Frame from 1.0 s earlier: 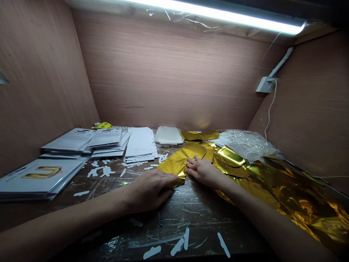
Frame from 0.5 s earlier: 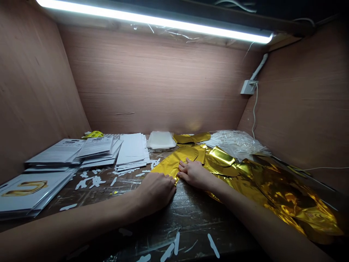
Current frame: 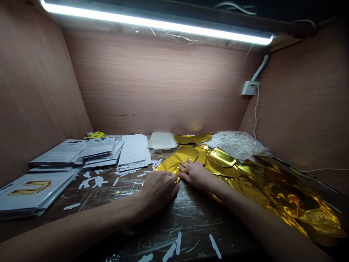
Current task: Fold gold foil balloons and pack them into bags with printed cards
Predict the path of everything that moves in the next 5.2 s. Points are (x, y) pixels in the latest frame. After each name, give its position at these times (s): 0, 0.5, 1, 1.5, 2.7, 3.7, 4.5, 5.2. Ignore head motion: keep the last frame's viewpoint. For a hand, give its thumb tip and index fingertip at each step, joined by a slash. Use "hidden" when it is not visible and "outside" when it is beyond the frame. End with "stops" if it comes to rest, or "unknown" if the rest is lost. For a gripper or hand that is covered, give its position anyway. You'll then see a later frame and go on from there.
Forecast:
gold foil balloon: (174, 164) (171, 169) (170, 171) (168, 171) (169, 172) (170, 166) (171, 179) (175, 179)
left hand: (177, 183)/(171, 187) (166, 196)/(167, 203) (153, 205)/(154, 213) (143, 206)/(157, 187) (143, 207)/(145, 197) (157, 183)/(162, 177) (163, 198)/(172, 198) (161, 198)/(171, 203)
right hand: (179, 174)/(178, 173) (179, 175)/(178, 174) (179, 174)/(178, 173) (179, 175)/(178, 172) (179, 175)/(178, 172) (184, 159)/(181, 154) (177, 157)/(173, 162) (187, 159)/(194, 158)

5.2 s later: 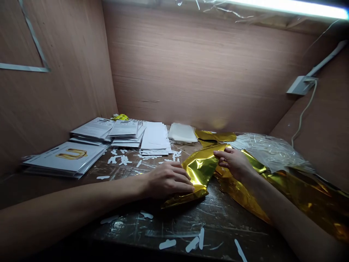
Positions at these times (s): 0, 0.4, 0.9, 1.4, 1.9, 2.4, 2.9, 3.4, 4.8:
gold foil balloon: (198, 172) (204, 162) (195, 172) (200, 170) (198, 175) (201, 169) (194, 181) (193, 180) (198, 178)
left hand: (187, 187)/(195, 194) (187, 188)/(195, 193) (189, 193)/(197, 195) (190, 197)/(201, 201) (190, 199)/(195, 201) (189, 199)/(196, 202) (187, 197)/(195, 200) (183, 191)/(189, 194) (204, 171)/(187, 171)
right hand: (212, 153)/(219, 155) (221, 149)/(224, 144) (203, 154)/(207, 149) (208, 154)/(209, 153) (206, 162)/(211, 161) (210, 157)/(211, 157) (208, 166)/(198, 164) (209, 172)/(201, 177) (201, 173)/(200, 175)

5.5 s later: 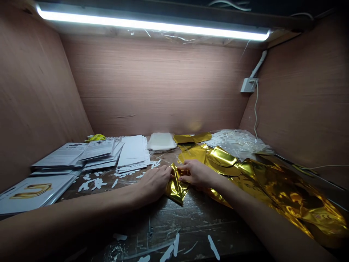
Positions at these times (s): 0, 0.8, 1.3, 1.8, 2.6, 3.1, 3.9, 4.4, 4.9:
gold foil balloon: (177, 185) (179, 186) (177, 188) (176, 187) (175, 189) (168, 187) (171, 191) (171, 192) (170, 194)
left hand: (170, 177)/(169, 179) (176, 183)/(182, 183) (170, 188)/(182, 181) (175, 215)/(180, 180) (162, 189)/(180, 189) (163, 183)/(163, 159) (164, 186)/(161, 191) (163, 185)/(162, 191) (168, 202)/(175, 182)
right hand: (179, 180)/(179, 177) (179, 180)/(178, 175) (180, 180)/(184, 175) (178, 174)/(179, 168) (173, 177)/(174, 163) (173, 180)/(166, 176) (181, 193)/(181, 194) (179, 194)/(172, 195) (175, 203)/(166, 189)

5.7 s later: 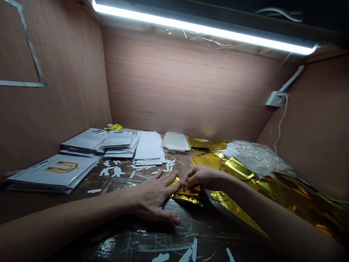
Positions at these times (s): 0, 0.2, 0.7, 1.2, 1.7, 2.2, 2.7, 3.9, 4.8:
gold foil balloon: (186, 191) (185, 190) (186, 179) (185, 179) (185, 178) (184, 178) (184, 177) (187, 173) (187, 172)
white printed folding card: (149, 146) (149, 146) (149, 146) (150, 145) (148, 138) (173, 132) (201, 137) (164, 115) (165, 135)
left hand: (178, 224)/(186, 181) (170, 184)/(171, 175) (150, 156)/(142, 151) (145, 154)/(139, 143) (147, 140)/(146, 132) (154, 145)/(155, 136) (164, 156)/(170, 148) (148, 135)/(148, 128) (153, 144)/(152, 140)
right hand: (188, 188)/(183, 187) (190, 183)/(186, 184) (192, 176)/(187, 175) (190, 177)/(185, 176) (190, 176)/(185, 177) (190, 176)/(185, 176) (191, 175)/(185, 173) (194, 171)/(189, 170) (194, 171)/(188, 170)

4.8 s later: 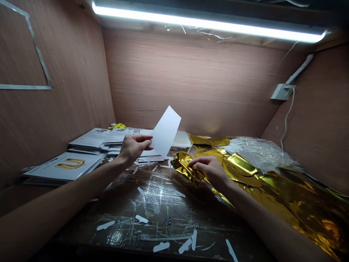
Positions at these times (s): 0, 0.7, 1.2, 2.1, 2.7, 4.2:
gold foil balloon: (187, 167) (186, 166) (182, 177) (186, 188) (181, 190) (179, 185)
white printed folding card: (166, 132) (175, 159) (176, 166) stops
left hand: (154, 141)/(153, 137) (172, 184)/(177, 180) (172, 159)/(173, 157) (180, 172)/(183, 166) (179, 206)/(182, 172) (172, 196)/(182, 181)
right hand: (194, 166)/(188, 166) (196, 168)/(190, 166) (187, 175)/(180, 173) (187, 178)/(186, 168) (181, 177)/(178, 176) (183, 169)/(182, 172)

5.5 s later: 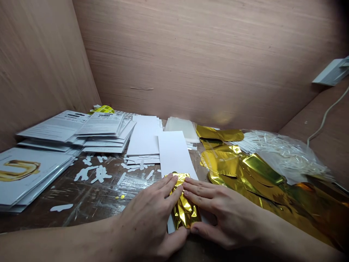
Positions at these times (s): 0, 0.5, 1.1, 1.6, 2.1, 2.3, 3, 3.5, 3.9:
gold foil balloon: (182, 202) (184, 200) (184, 195) (182, 194) (183, 194) (183, 194) (184, 197) hidden hidden
white printed folding card: (178, 172) (178, 172) (178, 172) (178, 172) (178, 172) (181, 166) (188, 181) (189, 195) (180, 200)
left hand: (184, 229)/(187, 187) (189, 230)/(187, 183) (188, 219)/(184, 180) (191, 217)/(184, 180) (190, 215)/(179, 182) (189, 215)/(178, 184) (189, 215)/(183, 193) (188, 226)/(174, 199) (173, 170)/(172, 171)
right hand: (194, 230)/(179, 193) (193, 215)/(178, 190) (193, 202)/(181, 181) (191, 201)/(178, 183) (192, 168)/(186, 149) (187, 162)/(185, 153) (194, 165)/(188, 166) (189, 194)/(178, 157) (178, 172)/(178, 160)

